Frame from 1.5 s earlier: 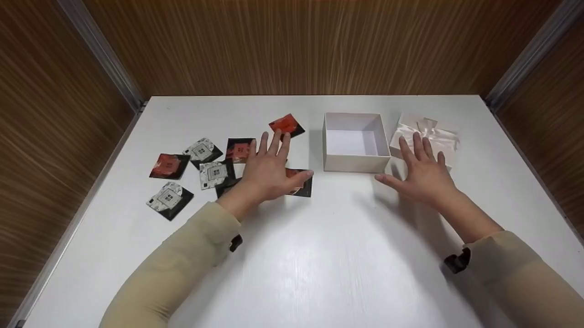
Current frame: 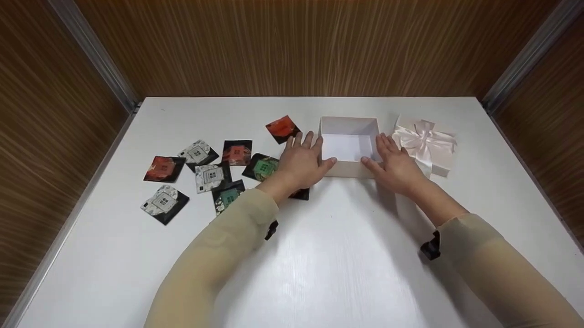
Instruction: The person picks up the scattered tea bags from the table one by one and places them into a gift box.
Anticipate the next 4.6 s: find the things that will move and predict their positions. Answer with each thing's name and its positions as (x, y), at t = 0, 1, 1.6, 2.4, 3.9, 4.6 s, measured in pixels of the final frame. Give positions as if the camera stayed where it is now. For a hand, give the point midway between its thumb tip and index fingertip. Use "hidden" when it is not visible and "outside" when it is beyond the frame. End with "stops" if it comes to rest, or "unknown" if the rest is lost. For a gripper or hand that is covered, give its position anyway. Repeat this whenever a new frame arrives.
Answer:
open cream gift box: (350, 148) (343, 163) (342, 171) (342, 181) (344, 186) (343, 186)
left hand: (333, 146) (325, 163) (323, 172) (323, 183) (322, 190) (290, 163)

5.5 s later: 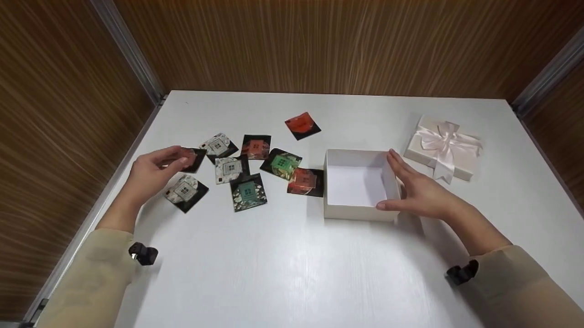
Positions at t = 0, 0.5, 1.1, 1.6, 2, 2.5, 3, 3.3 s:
white and black tea bag: (186, 193) (186, 193) (188, 192) (188, 191) (188, 191) (196, 168) (230, 146) (265, 139)
left hand: (191, 152) (187, 175) (193, 183) (193, 183) (193, 179) (200, 164) (237, 142) (268, 136)

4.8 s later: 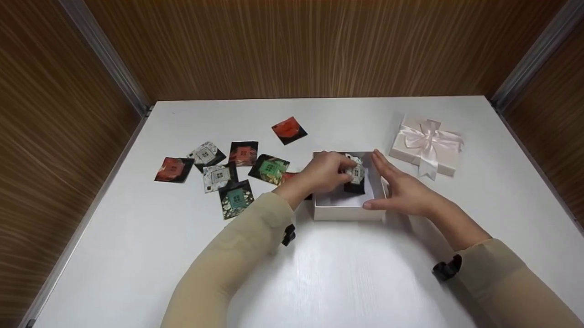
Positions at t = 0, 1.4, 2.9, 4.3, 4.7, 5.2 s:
left hand: (360, 170) (360, 170) (179, 139) (177, 167) stops

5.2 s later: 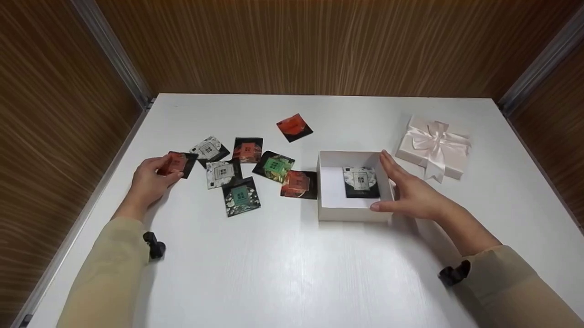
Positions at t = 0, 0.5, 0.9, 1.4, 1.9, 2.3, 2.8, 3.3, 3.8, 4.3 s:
red and black tea bag: (178, 164) (176, 165) (176, 165) (177, 163) (183, 154) (189, 153) (195, 159) (200, 159) (200, 154) (230, 130)
left hand: (180, 162) (178, 163) (178, 162) (177, 160) (182, 151) (190, 150) (188, 154) (194, 155) (195, 149) (233, 124)

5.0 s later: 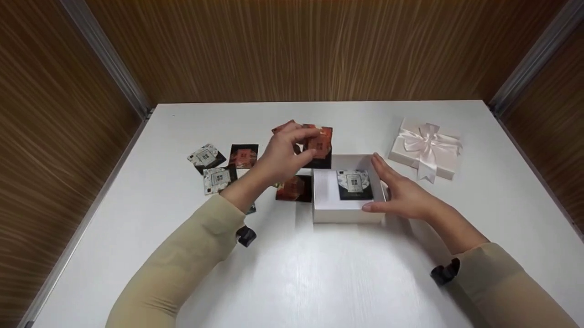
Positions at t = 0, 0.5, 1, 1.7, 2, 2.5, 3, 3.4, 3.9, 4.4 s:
red and black tea bag: (317, 147) (344, 165) (352, 174) (354, 179) stops
left hand: (323, 139) (351, 159) (356, 170) (358, 175) (360, 178) (361, 179) (361, 171) (332, 145) (240, 143) (209, 156)

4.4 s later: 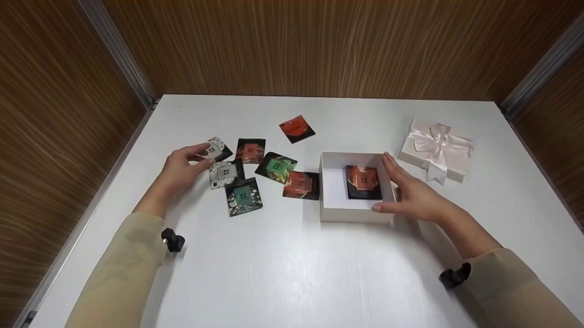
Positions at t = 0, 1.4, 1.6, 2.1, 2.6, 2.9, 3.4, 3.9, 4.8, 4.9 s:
white and black tea bag: (214, 150) (215, 150) (214, 150) (213, 150) (208, 150) (198, 144) (206, 125) (259, 126) (324, 152) (332, 157)
left hand: (216, 150) (213, 150) (212, 150) (213, 150) (208, 148) (200, 141) (210, 123) (260, 123) (327, 147) (334, 152)

